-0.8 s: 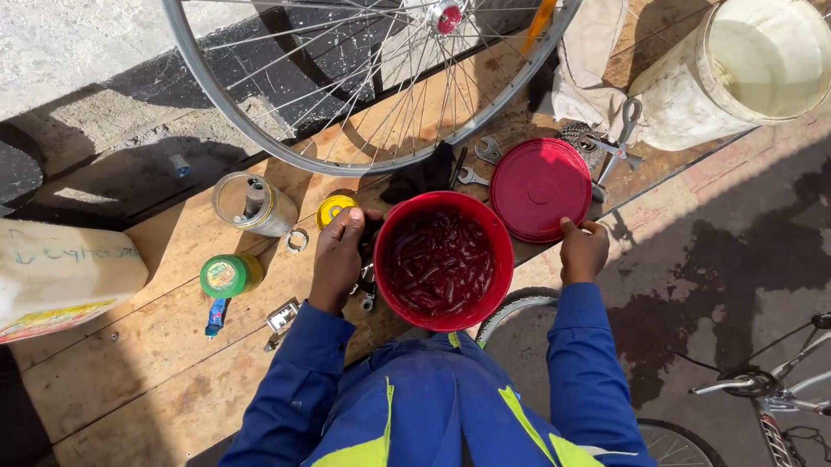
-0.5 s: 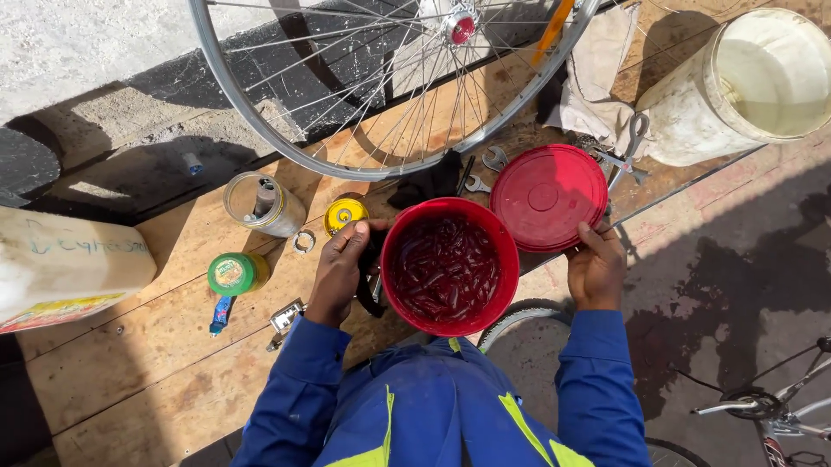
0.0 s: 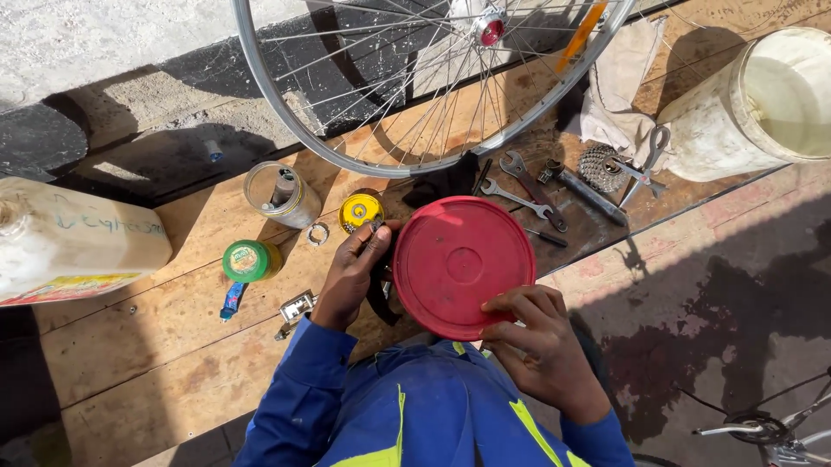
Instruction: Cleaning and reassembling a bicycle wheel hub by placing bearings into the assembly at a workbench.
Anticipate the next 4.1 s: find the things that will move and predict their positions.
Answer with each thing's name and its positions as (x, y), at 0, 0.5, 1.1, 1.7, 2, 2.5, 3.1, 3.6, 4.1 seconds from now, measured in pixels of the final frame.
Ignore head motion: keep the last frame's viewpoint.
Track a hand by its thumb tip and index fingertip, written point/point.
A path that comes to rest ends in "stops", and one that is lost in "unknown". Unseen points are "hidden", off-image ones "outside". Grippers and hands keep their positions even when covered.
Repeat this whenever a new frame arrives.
red round plastic lid: (464, 266) (464, 266) (464, 285) (202, 394) (100, 388) (66, 373) stops
red grease bucket: (461, 275) (461, 274) (462, 292) (246, 376) (154, 369) (139, 344) stops
small black rag: (382, 279) (379, 264) (363, 272) (51, 417) outside outside (440, 286) (481, 231) (453, 223)
left hand: (386, 231)/(403, 226) (404, 241)/(401, 227) (389, 262)/(378, 248) (115, 383)/(114, 367) outside outside (450, 274)/(471, 256) (493, 214)/(498, 218) (389, 215)/(372, 178)
right hand: (483, 338)/(487, 338) (505, 264)/(510, 254) (508, 289)/(521, 284) (250, 393)/(283, 368) (169, 392)/(195, 351) (170, 392)/(187, 340) (461, 289)/(463, 256) (486, 244)/(498, 246) (451, 214)/(461, 201)

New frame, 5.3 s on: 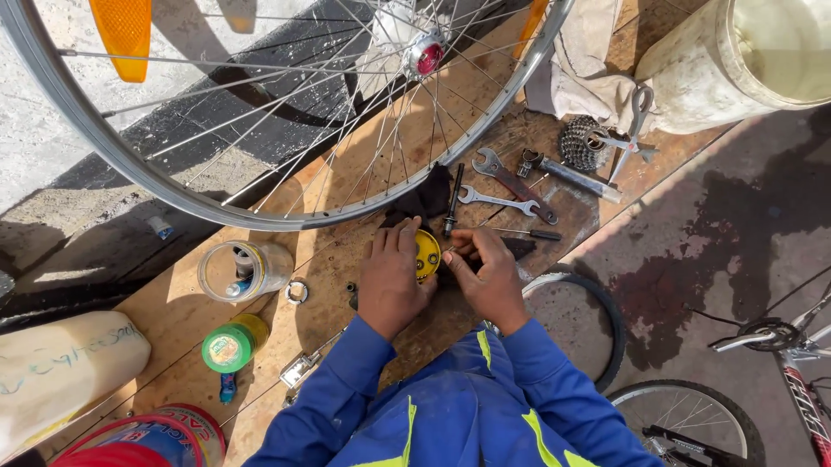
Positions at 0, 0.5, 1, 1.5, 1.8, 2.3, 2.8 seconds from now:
yellow lid holding bearings: (418, 254) (482, 228) stops
left hand: (430, 275)/(415, 218) (487, 252)/(494, 201) (492, 260)/(487, 214) (481, 270)/(472, 271) (471, 259)/(464, 256) (471, 259)/(468, 248) (469, 257)/(469, 247)
right hand: (450, 250)/(455, 236) (492, 278)/(494, 267) (507, 250)/(508, 247) (501, 242)/(506, 254) (504, 242)/(508, 257) (498, 242)/(503, 252) (503, 241)/(503, 249)

